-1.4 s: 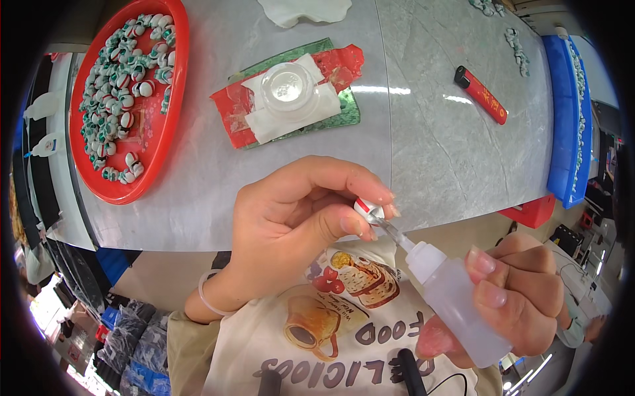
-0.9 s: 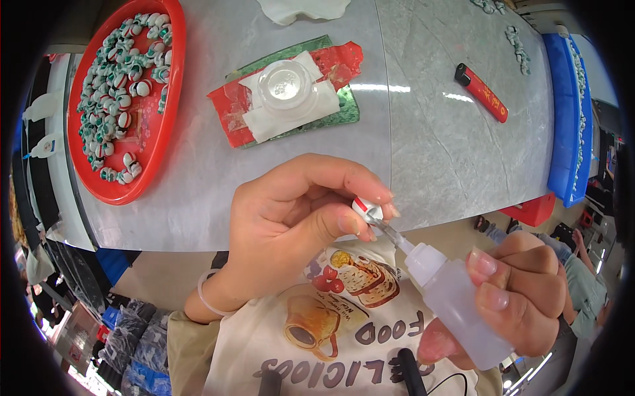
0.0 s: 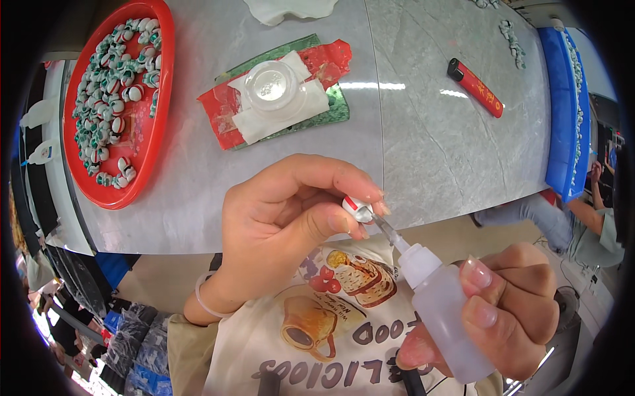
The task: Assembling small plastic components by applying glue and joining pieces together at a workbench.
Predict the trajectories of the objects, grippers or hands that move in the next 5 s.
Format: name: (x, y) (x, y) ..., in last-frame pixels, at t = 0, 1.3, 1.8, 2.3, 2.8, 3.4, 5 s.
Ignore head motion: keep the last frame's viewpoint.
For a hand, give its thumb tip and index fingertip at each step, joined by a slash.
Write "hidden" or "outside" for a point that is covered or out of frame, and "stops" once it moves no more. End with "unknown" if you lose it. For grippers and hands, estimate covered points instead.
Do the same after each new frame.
translucent glue bottle with needle tip: (444, 312) (470, 291) (450, 78) (400, 77) stops
white figurine head with red stripe: (357, 209) (353, 207) (351, 203) (359, 213) (357, 213) (362, 221) (372, 223)
small grey and black figurine body: hidden hidden hidden (506, 37) (531, 95) (395, 224) (392, 225)
left hand: (371, 217)/(355, 187) (364, 210)/(350, 182) (345, 218)/(356, 188) (365, 222)/(351, 196) (349, 223)/(360, 194) (360, 240)/(356, 194) (371, 237)/(367, 209)
right hand: (388, 354)/(482, 309) (405, 343)/(504, 269) (436, 107)/(469, 65) (509, 42)/(509, 27) (541, 87)/(533, 74) (395, 243)/(427, 220) (379, 239)/(409, 208)

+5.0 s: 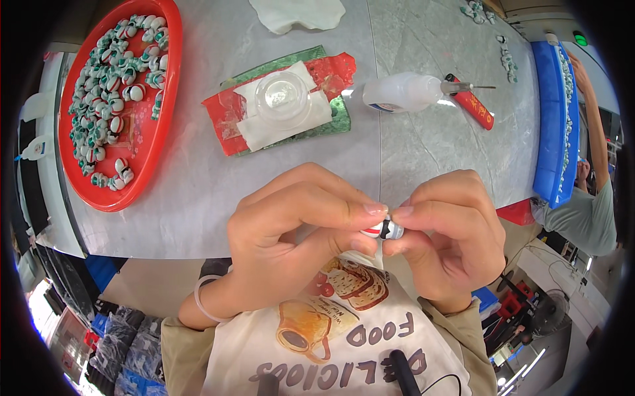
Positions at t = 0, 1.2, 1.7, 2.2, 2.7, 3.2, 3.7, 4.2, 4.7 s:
translucent glue bottle with needle tip: (405, 92) (405, 92) (405, 92) (405, 92) (405, 92) (405, 92) (404, 108) (519, 208) (513, 240)
white figurine head with red stripe: (373, 229) (120, 144) hidden hidden hidden hidden hidden hidden hidden
small grey and black figurine body: (392, 231) (114, 152) hidden hidden hidden hidden hidden hidden hidden
white figurine head with red stripe: hidden hidden hidden hidden hidden hidden (338, 239) (355, 218) (366, 227)
left hand: (372, 242)/(369, 215) (120, 155)/(116, 131) (114, 132)/(108, 108) (84, 80)/(83, 66) unknown
right hand: (379, 244)/(408, 215) (395, 240)/(406, 207) (397, 206)/(402, 192) (396, 201)/(401, 189) (397, 197)/(402, 185) (415, 186)/(424, 171) (413, 139)/(415, 95) (519, 243)/(517, 155) (521, 285)/(519, 195)

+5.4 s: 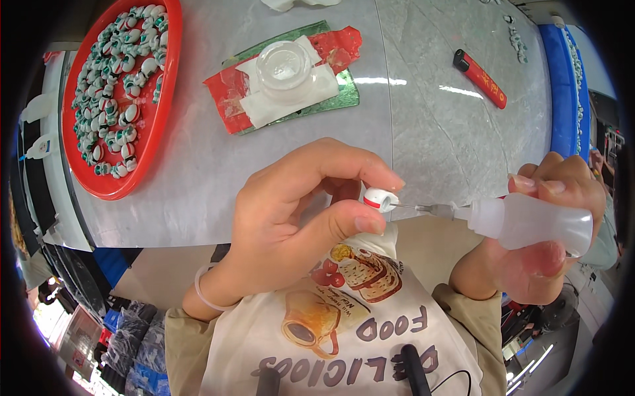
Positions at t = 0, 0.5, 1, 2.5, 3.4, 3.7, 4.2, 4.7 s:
translucent glue bottle with needle tip: (534, 223) (532, 221) (518, 226) (499, 262) (464, 295) (471, 278) (484, 106) (427, 90)
white figurine head with red stripe: (380, 200) (380, 199) hidden (374, 199) (378, 200) (373, 194) (377, 190) (365, 195)
right hand: (527, 279)/(535, 186) (523, 286)/(535, 189) (508, 291)/(532, 189) (449, 347)/(519, 227) (406, 337)/(493, 299) (414, 342)/(511, 265) (481, 129)/(519, 96) (533, 61)/(534, 45)

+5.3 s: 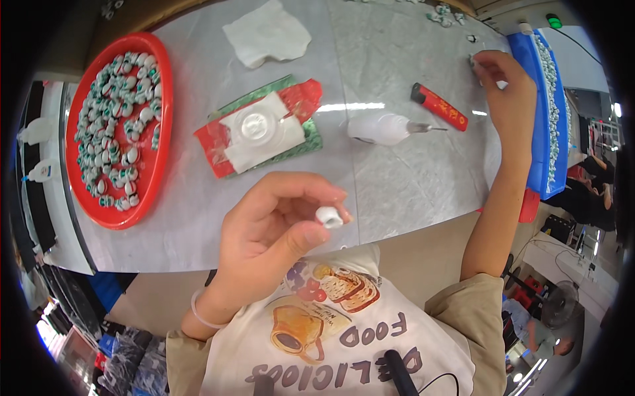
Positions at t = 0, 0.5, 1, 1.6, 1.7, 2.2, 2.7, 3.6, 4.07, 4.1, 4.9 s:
white figurine head with red stripe: (329, 217) (329, 221) (331, 229) (335, 237) (337, 238) (342, 241) (342, 244) (341, 230) (350, 229) (350, 232) (338, 251)
small grey and black figurine body: (474, 61) (508, 176) (355, 232) (353, 241) (355, 241) (358, 242) (357, 245) (359, 237) (354, 247) (350, 250) (331, 261)
left hand: (325, 232)/(328, 197) (325, 241)/(326, 202) (339, 249)/(318, 201) (345, 272)/(329, 228) (346, 269)/(331, 229) (350, 261)/(334, 236) (349, 261)/(334, 241) (349, 266)/(335, 218) (355, 278)/(349, 205) (356, 283)/(351, 210) (350, 297)/(355, 240)
right hand: (483, 72)/(482, 59) (520, 178)/(514, 150) (360, 245)/(383, 233) (361, 250)/(375, 246) (361, 249)/(373, 245) (363, 245)/(375, 249) (356, 249)/(375, 251) (347, 256)/(374, 227) (345, 279)/(384, 230) (344, 283)/(383, 231) (357, 275)/(388, 226)

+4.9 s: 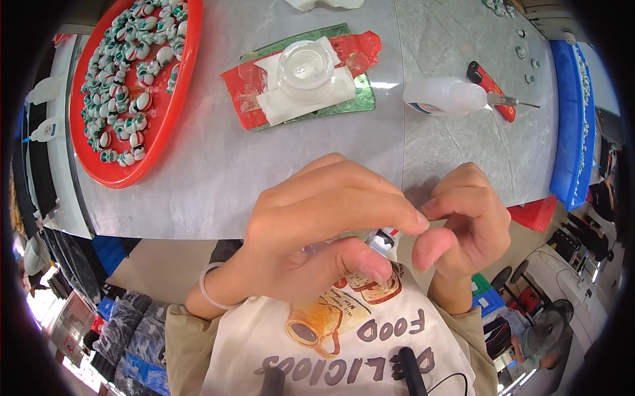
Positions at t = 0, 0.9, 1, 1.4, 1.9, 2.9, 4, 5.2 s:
white figurine head with red stripe: (391, 232) (388, 225) (386, 223) (124, 90) hidden hidden hidden hidden
small grey and black figurine body: (381, 244) (378, 236) (379, 236) (124, 108) hidden hidden hidden hidden
left hand: (405, 292)/(407, 220) (404, 293)/(402, 220) (406, 291)/(401, 216) (158, 120)/(152, 81) (116, 63)/(109, 35) (161, 54)/(150, 2) (171, 63)/(164, 5) unknown

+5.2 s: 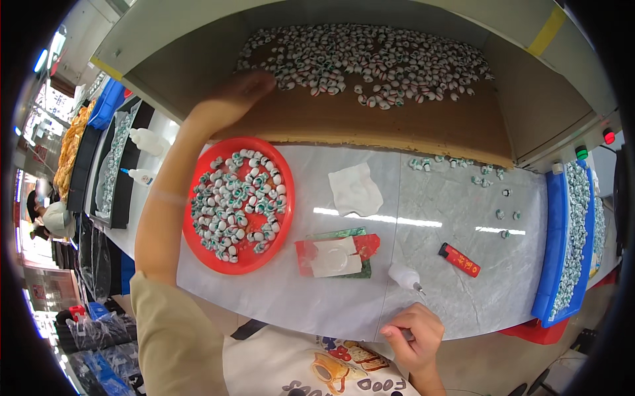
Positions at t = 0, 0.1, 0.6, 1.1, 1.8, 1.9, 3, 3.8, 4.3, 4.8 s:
translucent glue bottle with needle tip: (404, 276) (404, 276) (404, 276) (404, 276) (404, 276) (404, 276) (404, 276) (404, 276) (404, 276) (414, 292)
white figurine head with red stripe: hidden hidden hidden hidden hidden hidden hidden (337, 54) (298, 237) (347, 316)
left hand: (272, 92)/(271, 85) (286, 61)/(277, 49) (332, 49)/(313, 31) (375, 46)/(368, 28) (377, 74)/(379, 55) (379, 59)/(378, 49) (374, 83)/(378, 60) (331, 53)/(342, 47) (306, 244)/(312, 234) (346, 324)/(348, 313)
right hand: (384, 327)/(396, 326) (381, 326)/(393, 327) (383, 326)/(392, 326) (381, 326)/(392, 326) (383, 326)/(393, 325) (383, 326)/(393, 325) (386, 327)/(393, 327) (386, 326)/(395, 325) (409, 317)/(420, 311) (401, 292)/(420, 268)

